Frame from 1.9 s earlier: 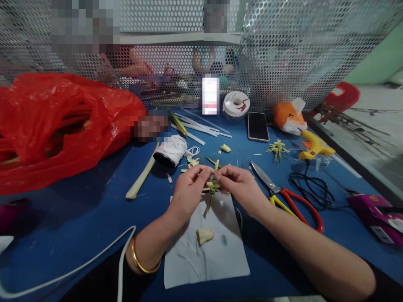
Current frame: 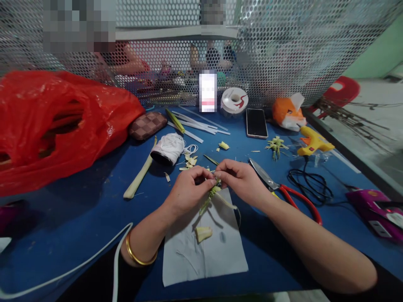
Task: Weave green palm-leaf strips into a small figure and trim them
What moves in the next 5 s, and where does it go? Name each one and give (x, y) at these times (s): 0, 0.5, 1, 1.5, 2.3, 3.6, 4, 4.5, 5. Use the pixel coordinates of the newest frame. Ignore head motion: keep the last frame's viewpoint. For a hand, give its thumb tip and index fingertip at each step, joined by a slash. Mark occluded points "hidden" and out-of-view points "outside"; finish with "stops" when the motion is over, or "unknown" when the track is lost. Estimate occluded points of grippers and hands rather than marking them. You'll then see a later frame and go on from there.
woven green palm-leaf figure: (214, 190) (217, 192) (213, 197) (210, 203) (210, 198) (212, 196) (215, 195) (209, 192) (213, 188)
left hand: (216, 181)/(215, 184) (220, 184)/(219, 187) (220, 185)/(218, 187) (219, 191)/(216, 188) (217, 184)/(216, 185) (216, 185)/(213, 184) (216, 185)/(214, 184) (206, 182)/(212, 184) (208, 178)/(215, 181)
right hand: (215, 173)/(218, 179) (215, 175)/(220, 180) (219, 179)/(221, 184) (216, 183)/(221, 189) (218, 186)/(218, 190) (223, 188)/(220, 193) (218, 184)/(208, 179) (212, 183)/(209, 182) (212, 183)/(211, 180)

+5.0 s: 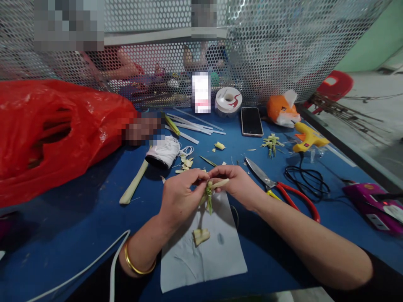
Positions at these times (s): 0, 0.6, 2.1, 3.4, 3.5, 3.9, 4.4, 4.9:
woven green palm-leaf figure: (209, 190) (211, 188) (209, 177) (209, 169) (209, 171) (206, 176) (204, 175) (202, 175)
left hand: (204, 180)/(210, 183) (202, 177)/(207, 177) (197, 176)/(201, 165) (194, 165)/(196, 165) (202, 167)/(205, 171) (209, 174)/(201, 171) (202, 178)/(204, 174) (202, 176)/(207, 172)
right hand: (207, 185)/(207, 182) (208, 181)/(210, 182) (217, 166)/(222, 171) (224, 163)/(227, 166) (223, 165)/(224, 168) (217, 165)/(217, 175) (205, 177)/(209, 174) (212, 174)/(210, 180)

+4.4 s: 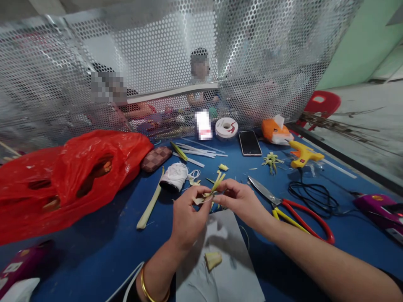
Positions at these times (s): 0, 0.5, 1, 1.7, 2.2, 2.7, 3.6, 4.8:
scissors with red and yellow handles: (280, 205) (280, 205) (280, 205) (280, 205) (280, 205) (280, 205) (285, 223) (251, 186)
left hand: (210, 198)/(211, 193) (210, 196)/(214, 192) (209, 194)/(210, 198) (213, 193)/(209, 197) (213, 192)/(211, 197) (216, 195)/(212, 200) (215, 196)/(214, 204) (211, 192)/(213, 197)
right hand: (212, 196)/(215, 194) (219, 194)/(217, 199) (210, 207)/(212, 202) (209, 207)/(214, 201) (214, 194)/(215, 194) (217, 193)/(215, 189) (251, 196)/(253, 194) (254, 199)/(241, 185)

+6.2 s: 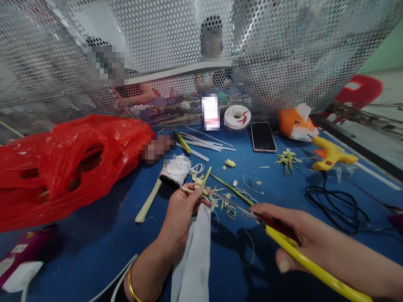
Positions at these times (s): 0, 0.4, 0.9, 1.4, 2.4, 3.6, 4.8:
woven green palm-leaf figure: (204, 192) (206, 192) (210, 195) (213, 199) (211, 199) (209, 195) (203, 197)
scissors with red and yellow handles: (264, 225) (258, 226) (256, 225) (254, 223) (250, 224) (261, 205) (253, 221)
left hand: (206, 187)/(201, 188) (210, 189)/(204, 191) (216, 197)/(211, 196) (219, 198)/(216, 198) (218, 196)/(214, 199) (213, 188)/(214, 192) (204, 187)/(199, 190)
right hand: (268, 263)/(246, 216) (257, 263)/(242, 227) (249, 255)/(242, 228) (246, 243)/(240, 226) (244, 237)/(236, 230) (260, 217)/(243, 205) (254, 234)/(242, 207)

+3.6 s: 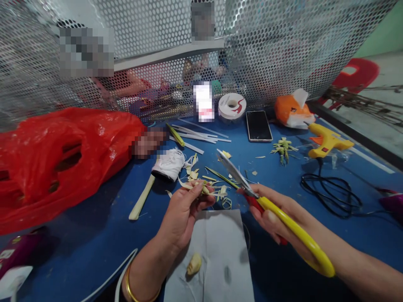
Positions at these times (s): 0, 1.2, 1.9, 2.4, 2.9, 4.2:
woven green palm-leaf figure: (203, 189) (197, 191) (194, 197) (195, 197) (198, 197) (201, 196)
scissors with red and yellow handles: (257, 198) (249, 213) (244, 204) (245, 205) (243, 203) (248, 201)
left hand: (207, 182)/(208, 186) (197, 181)/(193, 184) (197, 187)/(197, 188) (199, 189)/(196, 191) (199, 188)/(198, 193) (201, 186)/(205, 188)
right hand: (255, 210)/(238, 197) (250, 225)/(238, 199) (250, 209)/(238, 188) (251, 213)/(238, 188) (251, 212)/(240, 186) (253, 204)/(241, 183)

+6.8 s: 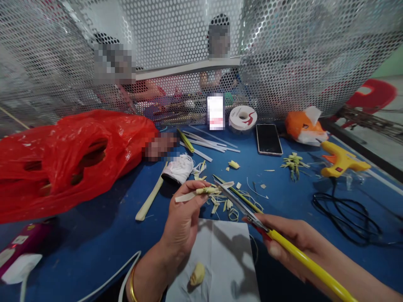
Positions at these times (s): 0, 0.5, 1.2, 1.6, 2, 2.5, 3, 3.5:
woven green palm-leaf figure: (208, 190) (208, 190) (206, 189) (206, 189) (205, 189) (205, 186) (212, 193) (216, 206)
left hand: (209, 194)/(203, 187) (209, 193)/(202, 188) (208, 192)/(201, 188) (207, 191)/(200, 187) (207, 192)/(201, 186) (207, 191)/(200, 183) (213, 189)/(211, 189) (219, 198)/(222, 212)
right hand: (260, 249)/(239, 233) (259, 248)/(239, 235) (261, 250)/(244, 243) (259, 256)/(247, 248) (262, 252)/(244, 246) (266, 248)/(251, 248) (281, 256)/(249, 226) unknown

